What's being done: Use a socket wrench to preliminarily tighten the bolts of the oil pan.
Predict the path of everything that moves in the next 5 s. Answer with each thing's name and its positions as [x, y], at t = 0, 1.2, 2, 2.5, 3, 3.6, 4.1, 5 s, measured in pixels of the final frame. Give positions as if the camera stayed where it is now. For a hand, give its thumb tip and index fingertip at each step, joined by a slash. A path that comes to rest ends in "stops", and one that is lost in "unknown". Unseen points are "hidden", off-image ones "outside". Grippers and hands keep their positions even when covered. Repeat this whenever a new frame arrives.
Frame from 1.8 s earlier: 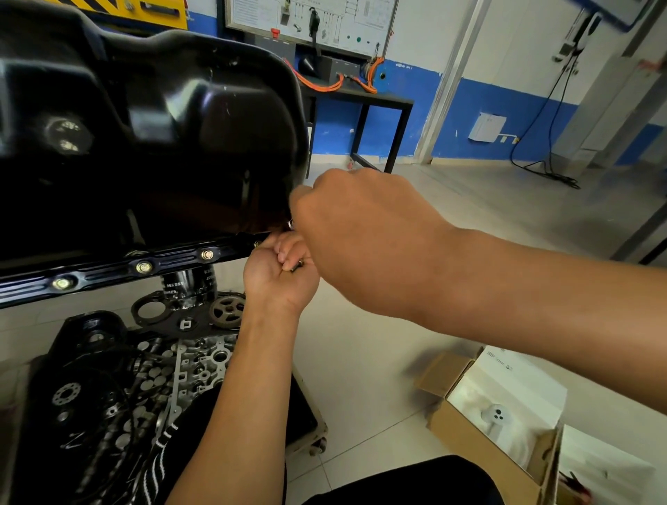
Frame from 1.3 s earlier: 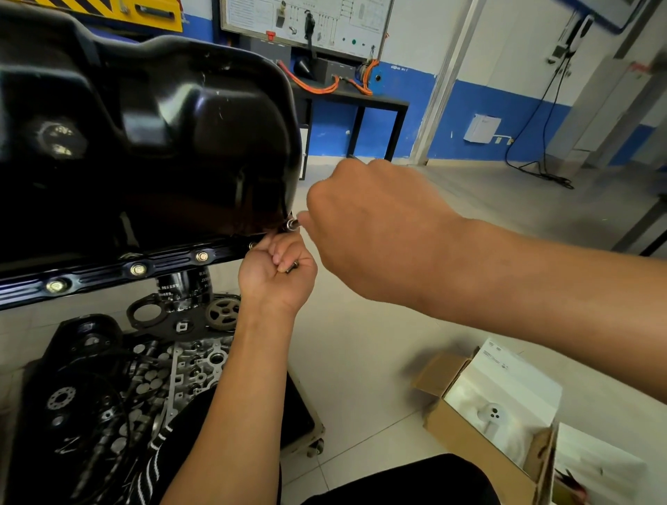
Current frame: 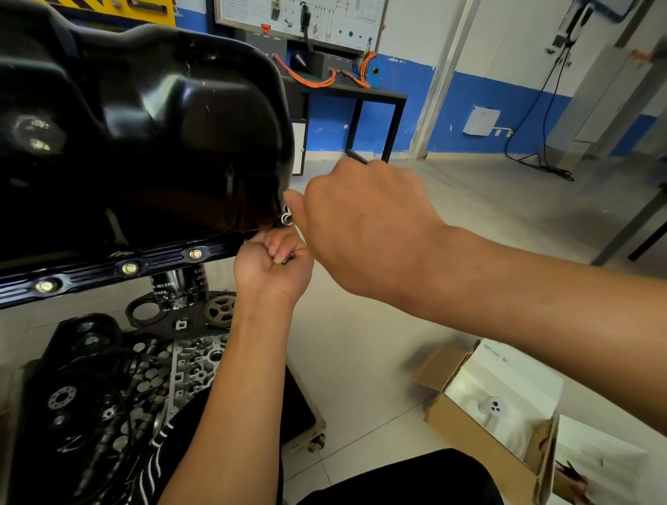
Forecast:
metal socket wrench: [289, 217] [294, 219] [358, 237] [379, 251] [353, 292] [336, 286] [310, 231] hidden
handful of small bolts: [289, 257] [290, 256] [292, 270] [293, 265] [280, 277] hidden hidden hidden
left hand: [280, 226]/[263, 242] [281, 229]/[267, 236] [282, 226]/[294, 218] [282, 218]/[295, 219] [281, 220]/[295, 224] [279, 222]/[289, 221] [279, 231]/[295, 232] [278, 236]/[282, 234]
right hand: [296, 194]/[329, 209] [329, 213]/[318, 213] [373, 215]/[371, 226] [393, 226]/[393, 239] [306, 201]/[320, 231] [285, 220]/[270, 212] [285, 226]/[277, 219] [283, 222]/[282, 224]

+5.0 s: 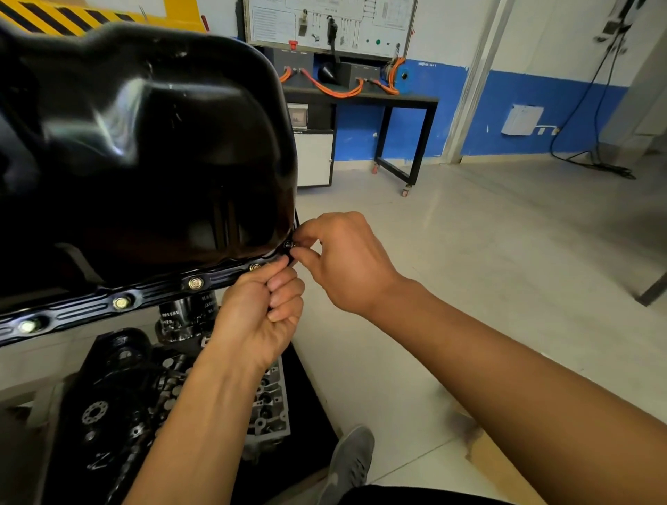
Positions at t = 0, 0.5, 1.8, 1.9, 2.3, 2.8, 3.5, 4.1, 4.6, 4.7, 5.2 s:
metal socket wrench: hidden hidden hidden hidden hidden hidden hidden hidden [353, 364] [375, 364] hidden
handful of small bolts: hidden hidden hidden hidden hidden hidden hidden hidden [270, 359] [269, 356] [279, 345]
left hand: [289, 259]/[293, 258] [287, 262]/[283, 261] [287, 263]/[280, 263] [287, 263]/[279, 265] [288, 263]/[284, 260] [290, 259]/[285, 257] [287, 259]/[280, 256] [287, 266]/[286, 260] [282, 310]/[302, 309] [280, 310]/[300, 307] [280, 305]/[294, 309]
right hand: [294, 244]/[294, 246] [282, 234]/[300, 250] [286, 234]/[297, 247] [285, 236]/[297, 248] [283, 241]/[292, 245] [286, 244]/[291, 242] [280, 240]/[289, 233] [282, 240]/[296, 247] [366, 281]/[362, 318] [358, 271]/[364, 307] [286, 356]/[278, 315]

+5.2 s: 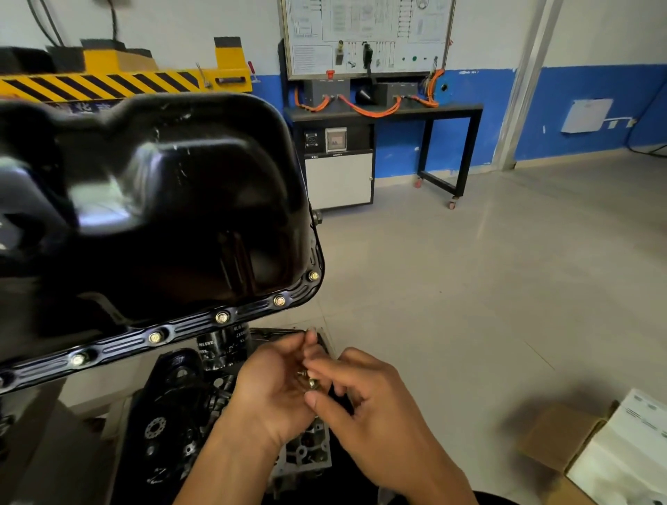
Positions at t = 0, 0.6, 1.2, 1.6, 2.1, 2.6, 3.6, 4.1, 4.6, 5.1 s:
metal socket wrench: hidden hidden [390, 355] outside outside outside outside outside outside outside
handful of small bolts: [305, 378] [291, 380] [313, 361] hidden hidden hidden hidden hidden hidden hidden
small brass-colored bolt: hidden [299, 387] [278, 253] outside hidden hidden hidden hidden hidden hidden
left hand: [308, 335]/[319, 340] [292, 346]/[305, 342] [318, 305]/[323, 322] outside unknown
right hand: [309, 392]/[301, 348] [296, 394]/[290, 373] [336, 332]/[337, 332] outside unknown

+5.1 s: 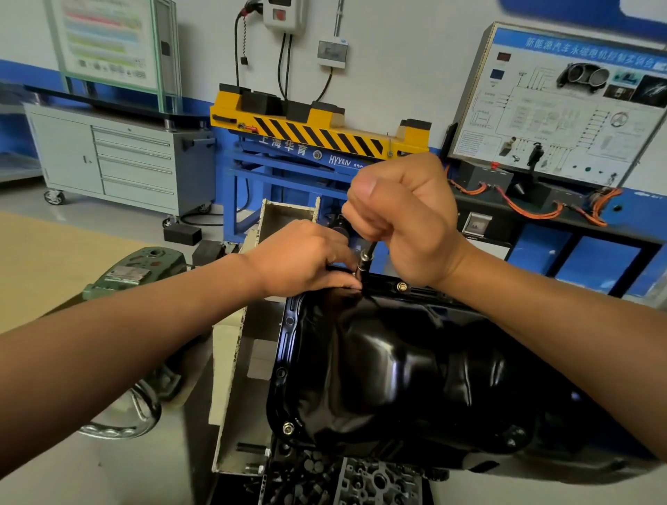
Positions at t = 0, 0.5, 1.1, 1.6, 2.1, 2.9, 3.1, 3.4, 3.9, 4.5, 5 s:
metal socket wrench: [368, 251] [357, 263] [363, 273] [363, 269] [375, 266] [372, 271] [373, 272] [376, 274] [414, 282] [406, 267] [370, 279]
left hand: [363, 284]/[358, 271] [366, 272]/[341, 272] [371, 277]/[352, 269] [354, 276]/[350, 270] [353, 280]/[356, 266] [358, 284]/[370, 288] [355, 282]/[359, 288] [350, 283]/[359, 283] [352, 280]/[358, 281] [352, 281]/[358, 278] [344, 274]/[353, 281]
right hand: [342, 175]/[381, 219] [319, 197]/[348, 234] [363, 263]/[375, 256] [377, 259]/[387, 262] [382, 255]/[399, 261] [395, 260]/[393, 261] [388, 259]/[379, 260] [381, 259]/[392, 264] [450, 280]/[441, 286] [405, 264]/[400, 270] [385, 271]/[382, 280]

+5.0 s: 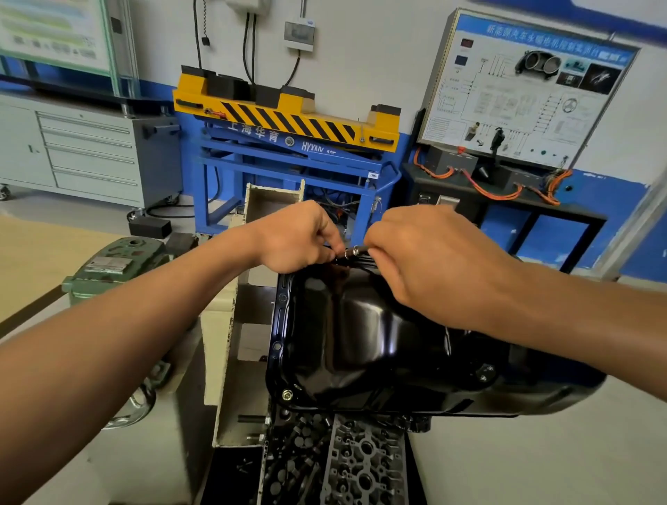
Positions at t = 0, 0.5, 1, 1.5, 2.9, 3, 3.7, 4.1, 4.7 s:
metal socket wrench: [356, 251] [352, 251] [350, 250] hidden hidden hidden hidden hidden [393, 209]
left hand: [329, 252]/[338, 257] [321, 250]/[341, 252] [324, 251]/[337, 260] [361, 254]/[353, 267] [354, 253]/[348, 262] [355, 254]/[349, 264] [363, 250]/[349, 261] [364, 253]/[349, 264] [331, 179]/[340, 201]
right hand: [371, 242]/[367, 252] [369, 249]/[360, 252] [361, 245]/[363, 247] [351, 235]/[360, 219] [342, 222]/[399, 239] [336, 229]/[400, 236] [367, 225]/[401, 240] [366, 221]/[399, 235] [401, 183]/[416, 200]

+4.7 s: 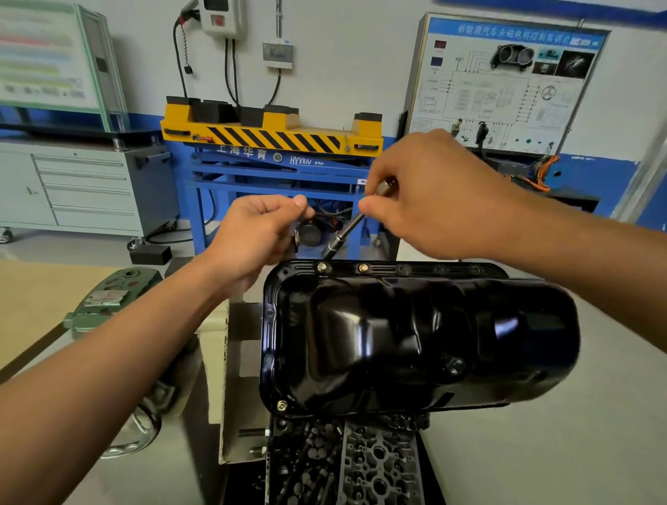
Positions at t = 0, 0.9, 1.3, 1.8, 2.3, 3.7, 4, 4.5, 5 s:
metal socket wrench: [354, 222] [416, 205] [412, 217] [414, 210] [432, 196] [477, 210] [453, 218] [441, 228] [418, 244]
handful of small bolts: hidden [369, 222] [371, 227] [377, 227] [390, 238] hidden hidden hidden hidden
small brass-colored bolt: hidden hidden hidden [390, 218] [407, 210] [442, 228] [422, 234] [414, 245] [403, 268]
left hand: [301, 198]/[312, 217] [354, 185]/[386, 196] [360, 191]/[394, 205] [386, 202]/[409, 210] [408, 210]/[431, 213] [436, 231]/[447, 235] [421, 236]/[421, 242] [415, 246]/[412, 260] [407, 274]/[407, 262]
right hand: [358, 198]/[375, 211] [386, 218]/[377, 211] [383, 229]/[394, 236] [389, 221]/[386, 224] [402, 218]/[402, 220] [447, 234]/[443, 233] [421, 238]/[421, 237] [412, 250]/[418, 252] [404, 269]/[410, 271]

